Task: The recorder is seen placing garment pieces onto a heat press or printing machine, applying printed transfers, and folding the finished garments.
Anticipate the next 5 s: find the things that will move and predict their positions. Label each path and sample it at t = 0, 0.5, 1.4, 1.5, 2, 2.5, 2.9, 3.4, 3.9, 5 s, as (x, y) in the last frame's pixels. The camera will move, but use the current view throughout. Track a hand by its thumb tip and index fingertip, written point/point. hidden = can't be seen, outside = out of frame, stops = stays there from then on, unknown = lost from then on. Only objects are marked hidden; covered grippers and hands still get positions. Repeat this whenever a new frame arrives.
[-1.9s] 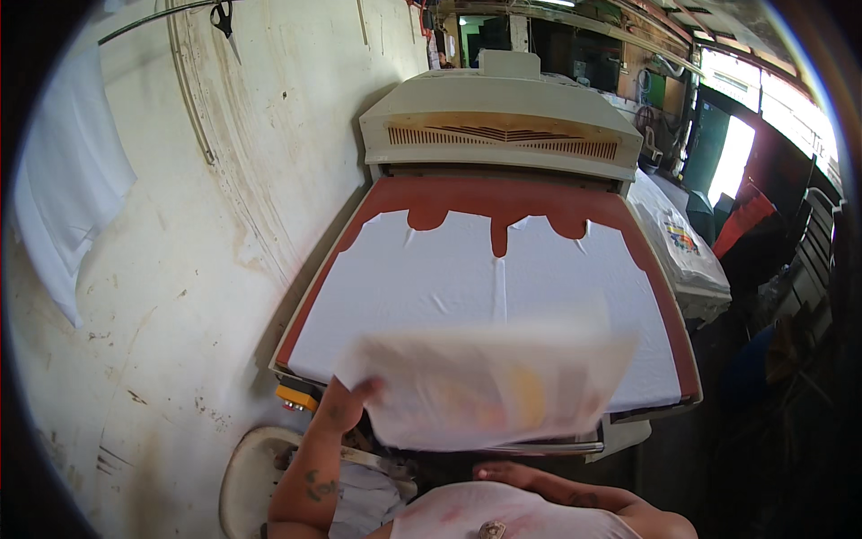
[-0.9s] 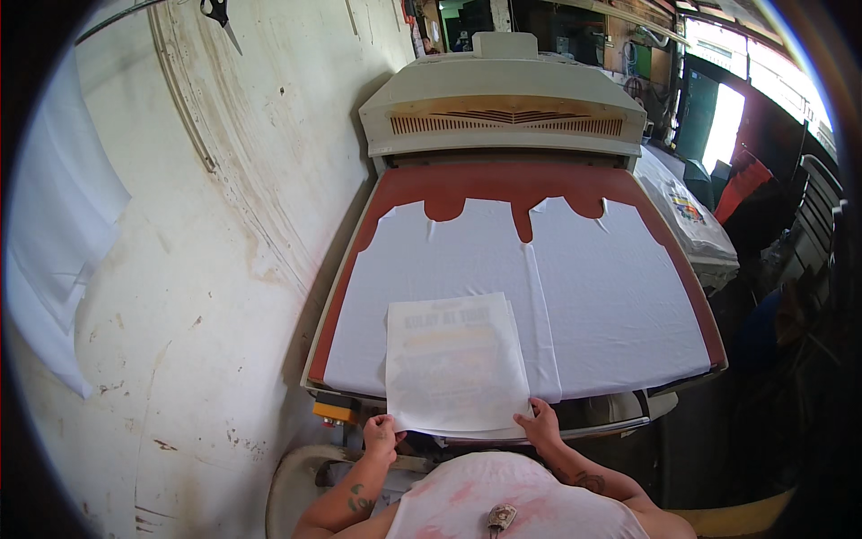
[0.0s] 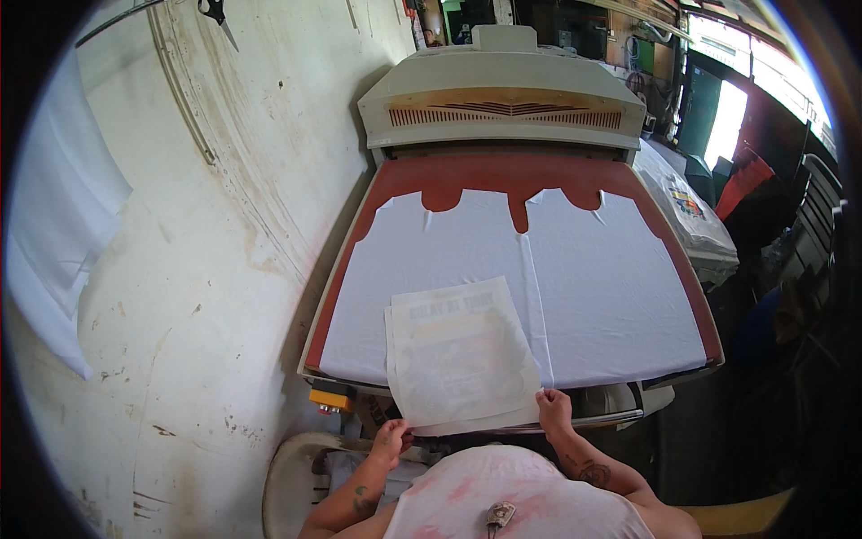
printed transfer paper sheet: (462, 350) (464, 348) (609, 284) (613, 276) (608, 267) stops
printed transfer paper sheet: (455, 361) (456, 359) (456, 359) (456, 359) (456, 359) (456, 359) (457, 360) (462, 322) (457, 311) (448, 280)
left hand: (405, 420)/(404, 423) (411, 419)/(411, 421) (567, 335)/(560, 328) (575, 317)/(568, 312) (570, 307)/(561, 301) (487, 351)/(478, 344) (408, 410)/(402, 404) (406, 348)/(391, 339) (467, 332)/(450, 309) (462, 295)/(446, 276)
right hand: (539, 393)/(538, 399) (543, 391)/(546, 393) (660, 324)/(664, 321) (662, 312)/(666, 308) (657, 305)/(660, 301) (618, 351)/(619, 350) (525, 412)/(530, 404) (520, 373)/(529, 363) (533, 398)/(540, 393) (548, 412)/(554, 411)

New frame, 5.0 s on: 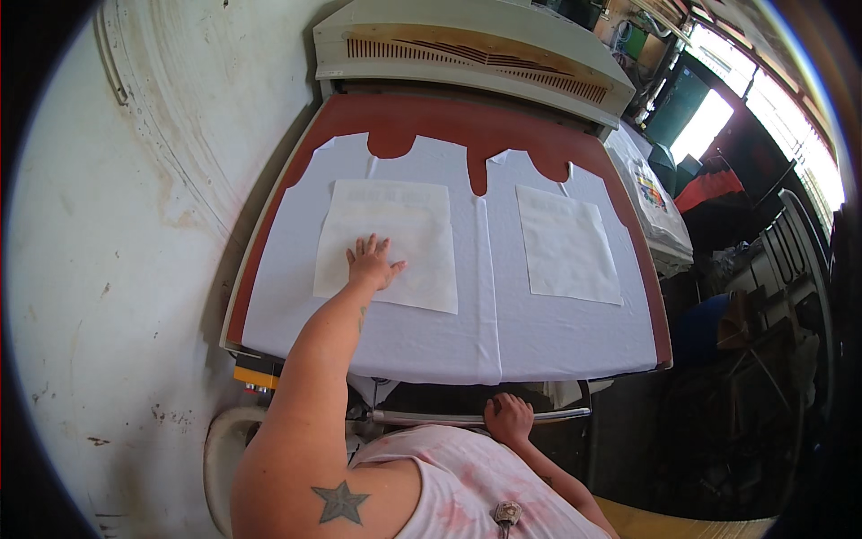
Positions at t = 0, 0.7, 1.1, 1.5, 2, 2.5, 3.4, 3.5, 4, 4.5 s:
right hand: (492, 402)/(498, 402) (493, 405)/(500, 403) (492, 403)/(498, 403) (486, 407)/(497, 399) (521, 409)/(521, 398) (517, 404)/(520, 396) (520, 396)/(522, 390) (526, 393)/(528, 387) (603, 429)/(601, 430) (614, 426)/(611, 426)

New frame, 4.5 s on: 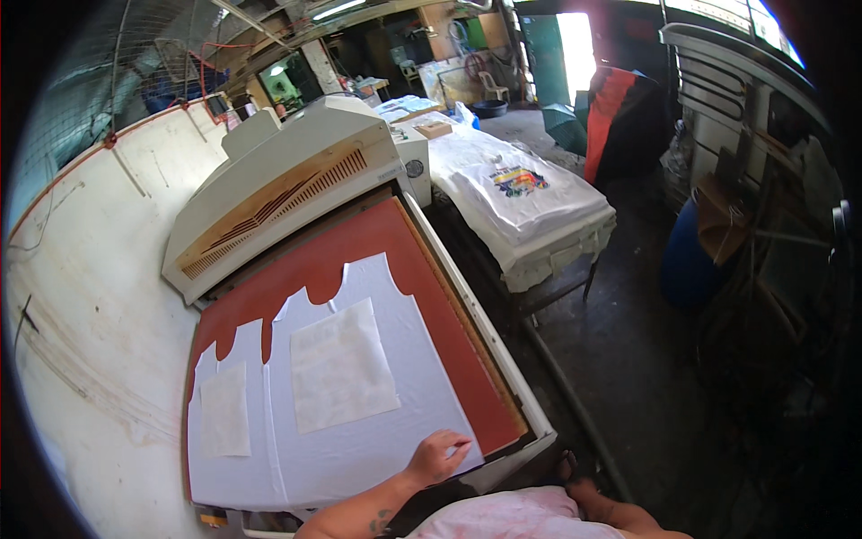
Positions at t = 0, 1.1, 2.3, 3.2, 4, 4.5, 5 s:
left hand: (470, 445)/(467, 440) (535, 411)/(529, 401) (536, 439)/(541, 440) (485, 451)/(487, 456) (481, 449)/(490, 452) (488, 443)/(496, 445) (498, 444)/(505, 452)
right hand: (568, 488)/(570, 485) (618, 425)/(619, 427) (650, 334)/(651, 334) (668, 351)/(668, 351) (655, 362)/(651, 362) (650, 363)/(647, 364) (634, 372)/(631, 372)

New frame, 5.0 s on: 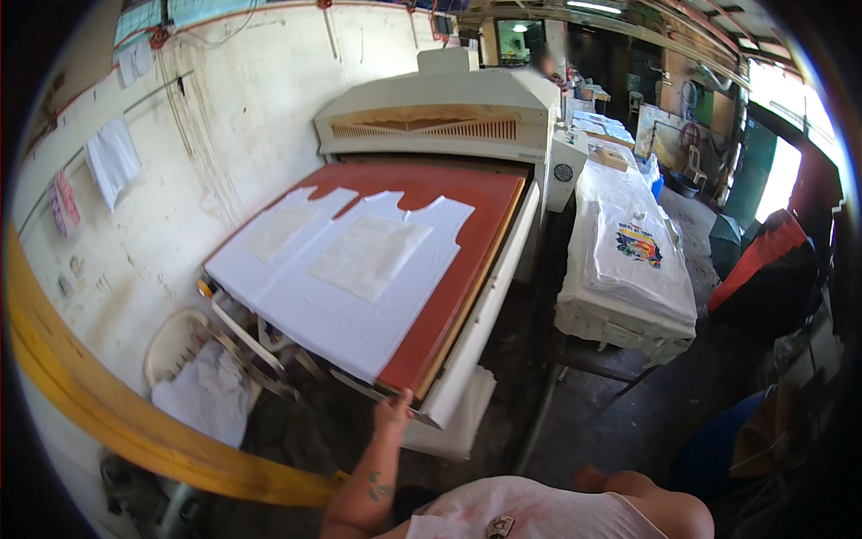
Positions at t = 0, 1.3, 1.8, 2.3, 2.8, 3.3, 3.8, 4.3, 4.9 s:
red padded sliding heat press tray: (343, 237) (343, 237) (343, 237) (343, 237) (343, 237) (333, 242) (335, 241) (341, 225) (350, 206)
left hand: (408, 388)/(410, 403) (316, 375)/(319, 377) (300, 363)/(303, 368) (257, 384)/(259, 392) (216, 305)/(218, 308) (216, 289)/(220, 297) (216, 289)/(221, 300) (217, 292)/(218, 301) (212, 303)/(212, 312)
right hand: (577, 483)/(575, 481) (456, 472)/(461, 474) (460, 480)/(458, 482) (391, 469)/(395, 468) (293, 352)/(304, 352) (246, 337)/(260, 331) (262, 340)/(267, 341) (265, 327)/(272, 325) (286, 289)/(294, 287)

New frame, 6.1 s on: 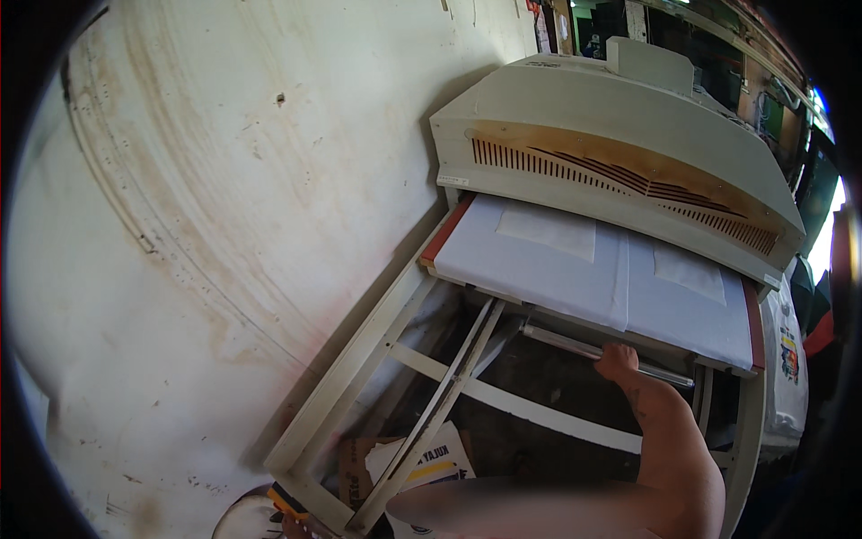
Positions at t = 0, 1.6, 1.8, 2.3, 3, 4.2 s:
red padded sliding heat press tray: (616, 269) (578, 227) (609, 232) (609, 232) (609, 232) hidden
left hand: (284, 512)/(287, 510) (283, 521)/(284, 519) (294, 516)/(292, 510) (318, 510)/(317, 505) outside/(375, 536) outside
right hand: (601, 364)/(607, 357) (603, 252)/(618, 240) (527, 339)/(531, 319) (497, 526)/(500, 523) outside outside

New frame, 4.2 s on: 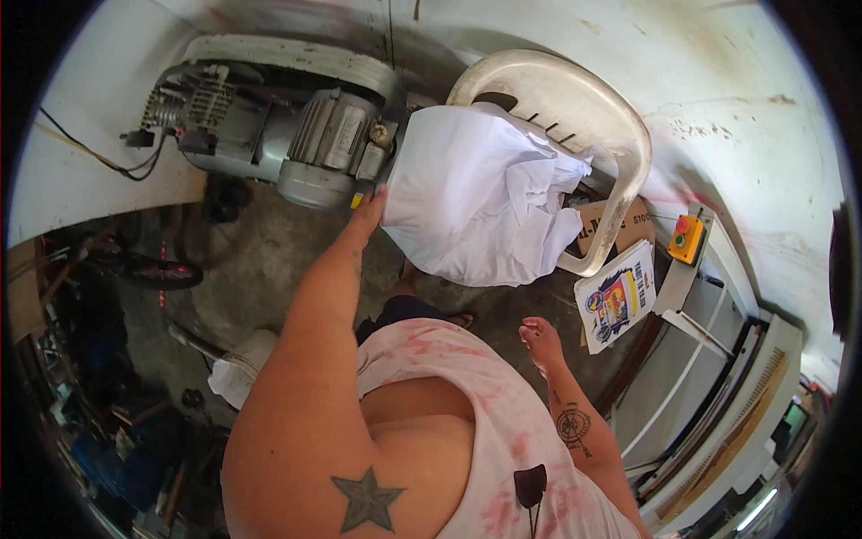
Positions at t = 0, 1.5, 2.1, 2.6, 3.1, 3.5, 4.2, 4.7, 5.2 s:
white garment piece: (471, 202) (502, 232) (607, 335) (554, 315) (589, 269) (529, 389) (516, 398) outside (575, 303)
left hand: (384, 186)/(378, 193) (499, 261)/(493, 266) (673, 394)/(671, 386) (549, 320)/(563, 317) (87, 165)/(115, 109) (126, 438)/(112, 384) (486, 448)/(477, 437) unknown
right hand: (523, 328)/(524, 323) (529, 289)/(528, 286) (589, 388)/(587, 378) (626, 345)/(617, 337) (727, 391)/(733, 373) (721, 418)/(722, 401) (569, 410)/(570, 400) unknown

